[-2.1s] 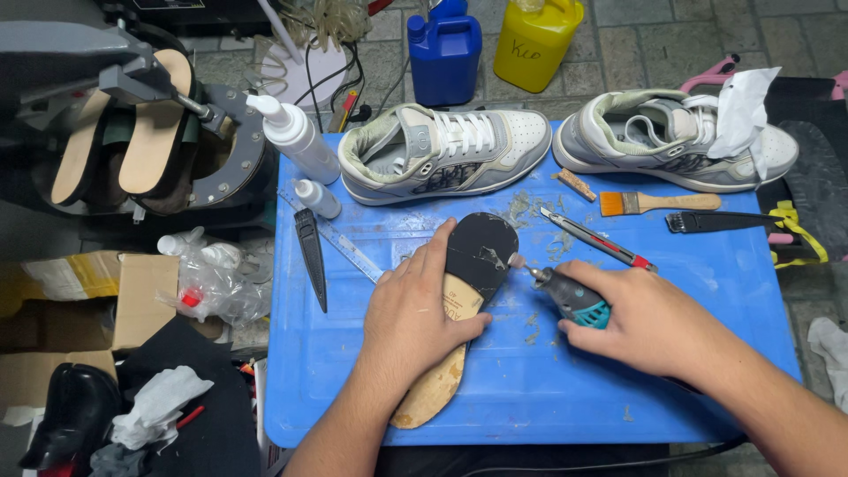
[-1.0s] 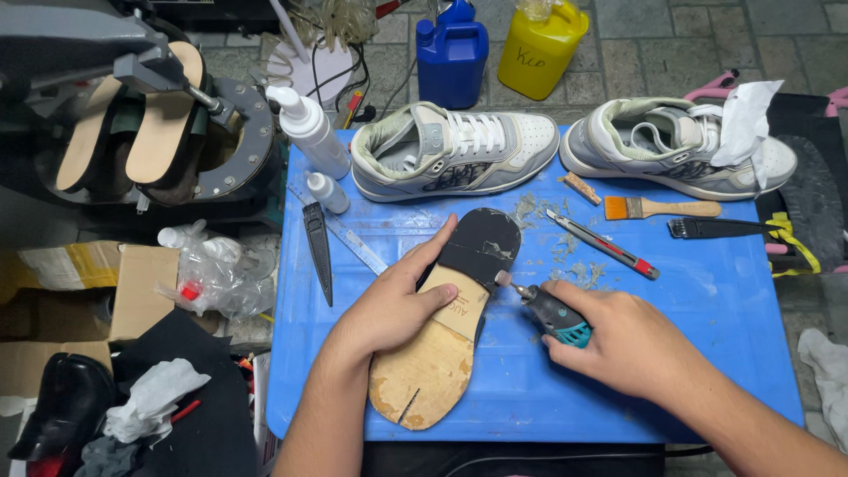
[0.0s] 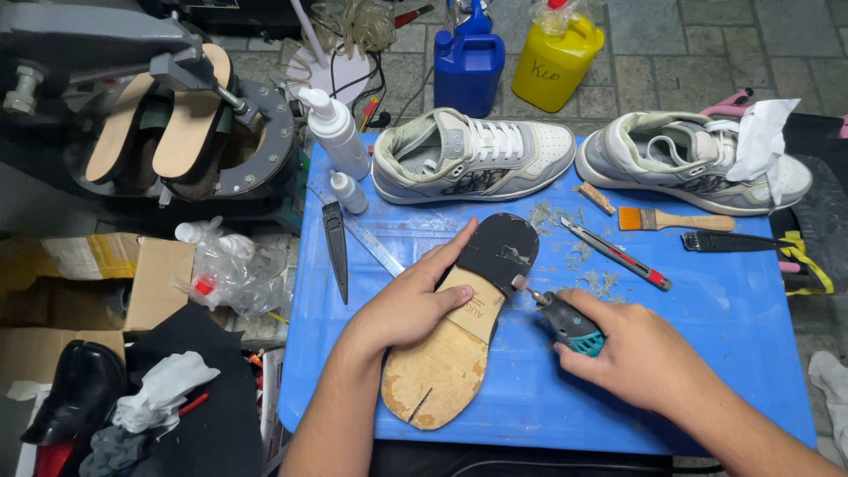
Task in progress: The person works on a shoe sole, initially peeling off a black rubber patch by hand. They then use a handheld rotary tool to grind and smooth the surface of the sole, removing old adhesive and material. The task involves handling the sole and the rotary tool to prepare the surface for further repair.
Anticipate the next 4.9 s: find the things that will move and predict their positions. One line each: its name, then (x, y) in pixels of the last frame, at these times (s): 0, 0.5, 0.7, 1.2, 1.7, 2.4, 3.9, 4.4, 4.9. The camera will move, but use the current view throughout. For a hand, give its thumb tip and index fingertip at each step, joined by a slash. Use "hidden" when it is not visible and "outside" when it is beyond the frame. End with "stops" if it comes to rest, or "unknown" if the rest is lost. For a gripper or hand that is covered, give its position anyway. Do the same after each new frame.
black and teal rotary tool: (570, 323) (562, 326) (585, 313) (589, 292) (575, 310) (575, 319) (575, 303) (570, 306) (566, 307)
left hand: (471, 292)/(474, 217) (471, 293)/(474, 218) (484, 307)/(474, 212) (491, 347)/(482, 214) stops
right hand: (553, 358)/(553, 300) (548, 356)/(545, 299) (564, 346)/(567, 283) (574, 325)/(576, 264) (566, 338)/(565, 286) (562, 344)/(563, 285) (558, 336)/(564, 280) (558, 334)/(559, 283) (555, 333)/(554, 281)

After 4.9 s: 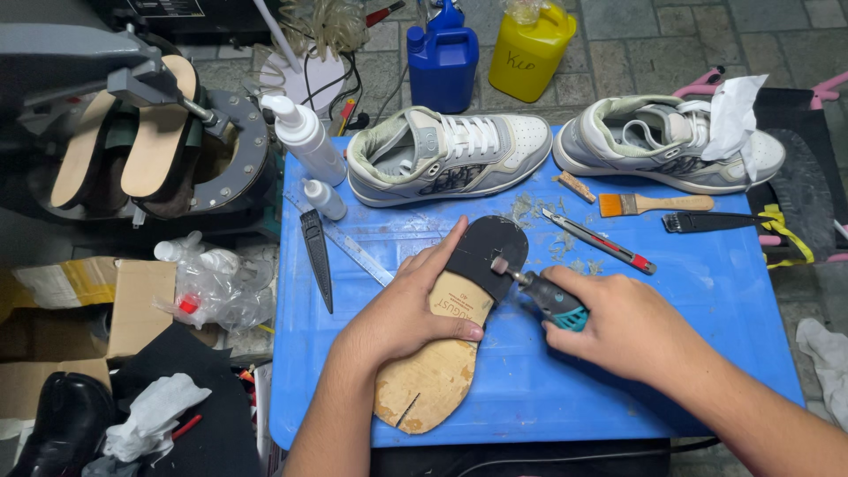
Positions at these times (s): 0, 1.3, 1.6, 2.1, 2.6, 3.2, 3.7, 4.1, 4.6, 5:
black and teal rotary tool: (554, 301) (557, 294) (559, 289) (556, 296) (561, 306) (559, 293) (564, 291) (570, 306) (597, 275) (593, 280)
right hand: (544, 328)/(541, 276) (544, 326)/(546, 269) (547, 322)/(551, 266) (547, 327)/(547, 270) (548, 331)/(550, 275) (547, 326)/(549, 268) (552, 321)/(556, 267) (559, 330)/(558, 276) (585, 307)/(580, 242) (582, 311)/(575, 247)

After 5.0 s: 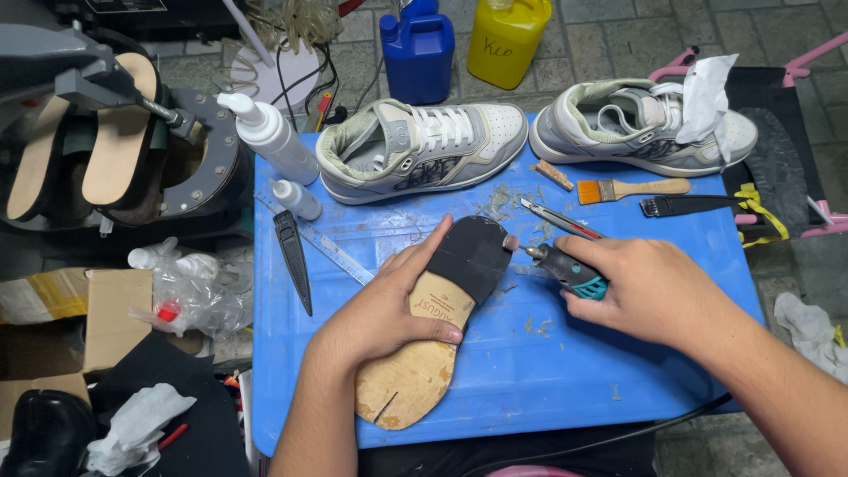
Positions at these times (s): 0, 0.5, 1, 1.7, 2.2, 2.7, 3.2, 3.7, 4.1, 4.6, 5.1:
split-toe shoe with tan sole and black heel: (431, 321) (431, 321) (431, 321) (450, 304) (452, 288) (449, 295) (449, 300) stops
black and teal rotary tool: (572, 272) (569, 284) (567, 289) (673, 279) (650, 288) (636, 290) (622, 293) (629, 305) (631, 310) (624, 317) (621, 329)
left hand: (461, 348)/(446, 216) (458, 347)/(446, 215) (461, 346)/(446, 215) (499, 309)/(462, 227) (504, 325)/(523, 239) (530, 345)/(505, 262) (529, 346)/(508, 270) (526, 346)/(510, 272) stops
right hand: (562, 303)/(554, 239) (563, 314)/(552, 257) (558, 317)/(548, 259) (642, 310)/(656, 243) (652, 325)/(616, 259) (660, 325)/(603, 261) (646, 332)/(591, 271) (651, 346)/(595, 287) (653, 352)/(601, 293) (641, 358)/(595, 297) (642, 363)/(599, 306)

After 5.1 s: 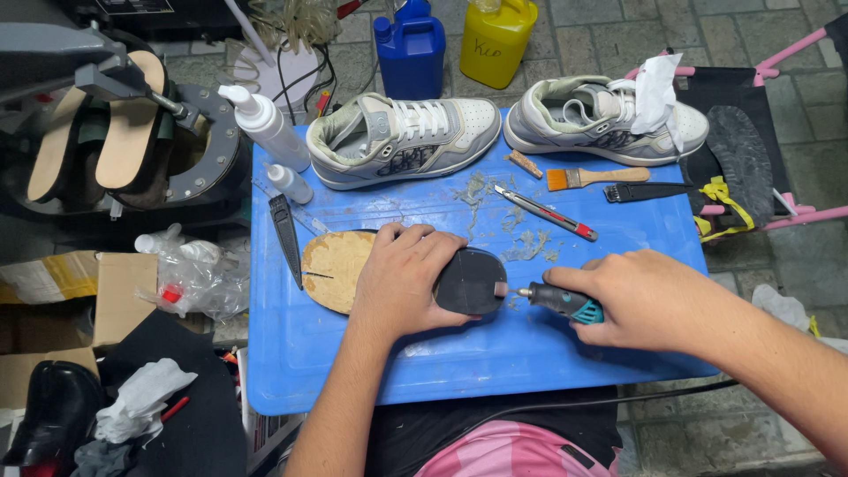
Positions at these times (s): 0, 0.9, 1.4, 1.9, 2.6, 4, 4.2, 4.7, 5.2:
split-toe shoe with tan sole and black heel: (403, 277) (405, 272) (404, 274) (416, 261) stops
black and teal rotary tool: (566, 302) (567, 270) (584, 296) (560, 306) (517, 293) (512, 306) (512, 301) (515, 310) (512, 312)
left hand: (474, 318)/(459, 249) (475, 314)/(462, 245) (483, 303)/(457, 237) (472, 216)/(379, 169) (438, 226)/(397, 158) (425, 225)/(394, 160) (426, 226)/(395, 161) (428, 228)/(398, 163) (428, 231)/(401, 168)
right hand: (582, 332)/(547, 281) (591, 301)/(548, 250) (597, 330)/(558, 279) (557, 340)/(531, 287) (522, 317)/(494, 272) (525, 329)/(492, 288) (524, 322)/(488, 282) (530, 328)/(495, 290) (528, 331)/(493, 294)

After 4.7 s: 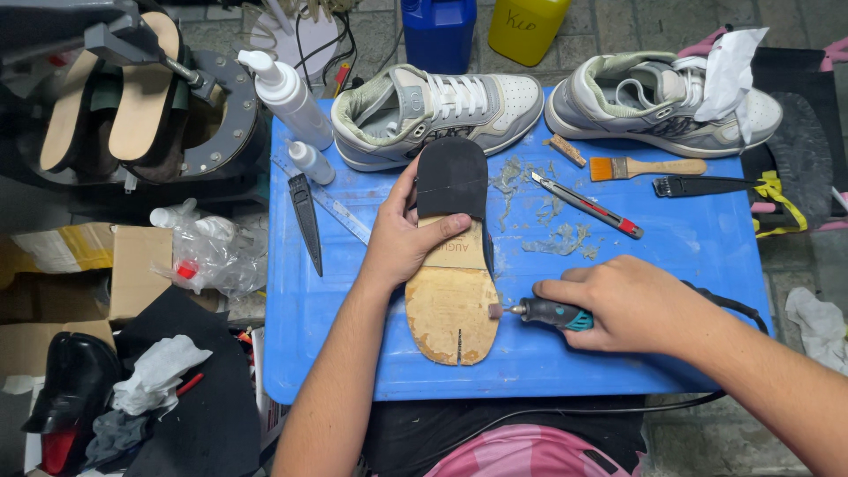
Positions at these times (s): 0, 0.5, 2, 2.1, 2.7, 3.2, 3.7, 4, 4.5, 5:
black and teal rotary tool: (555, 314) (551, 316) (556, 315) (558, 306) (552, 308) (552, 325) (549, 336) (556, 297) (549, 321) (550, 313)
right hand: (571, 335)/(533, 292) (569, 338)/(531, 295) (565, 341)/(533, 293) (565, 333)/(537, 281) (561, 335)/(531, 285) (565, 347)/(527, 303) (559, 357)/(527, 311) (558, 324)/(535, 272) (557, 344)/(528, 293) (554, 341)/(528, 291)

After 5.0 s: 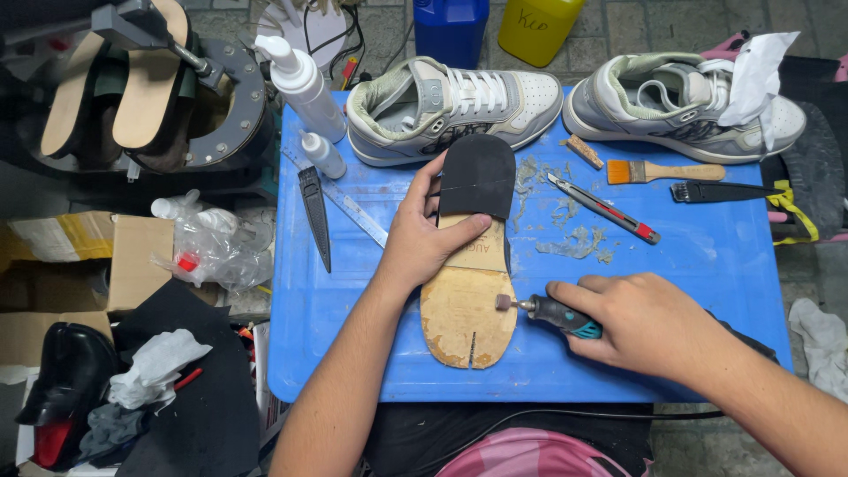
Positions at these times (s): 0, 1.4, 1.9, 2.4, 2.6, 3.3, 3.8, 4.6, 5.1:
split-toe shoe with tan sole and black heel: (472, 253) (470, 251) (470, 251) (471, 253) (460, 256) (294, 280) (292, 260) stops
black and teal rotary tool: (564, 317) (556, 335) (558, 342) (564, 340) (579, 339) (481, 303) (427, 273) (429, 266) (431, 273)
left hand: (486, 223)/(453, 153) (486, 223)/(453, 153) (486, 221)/(452, 152) (489, 222)/(452, 154) (466, 225)/(418, 158) (268, 254)/(210, 223) (264, 233)/(242, 212) stops
right hand: (569, 345)/(542, 293) (569, 361)/(536, 306) (569, 367)/(539, 316) (574, 360)/(542, 310) (584, 360)/(550, 309) (504, 326)/(451, 286) (448, 291)/(398, 261) (451, 285)/(403, 253) (456, 291)/(406, 260)

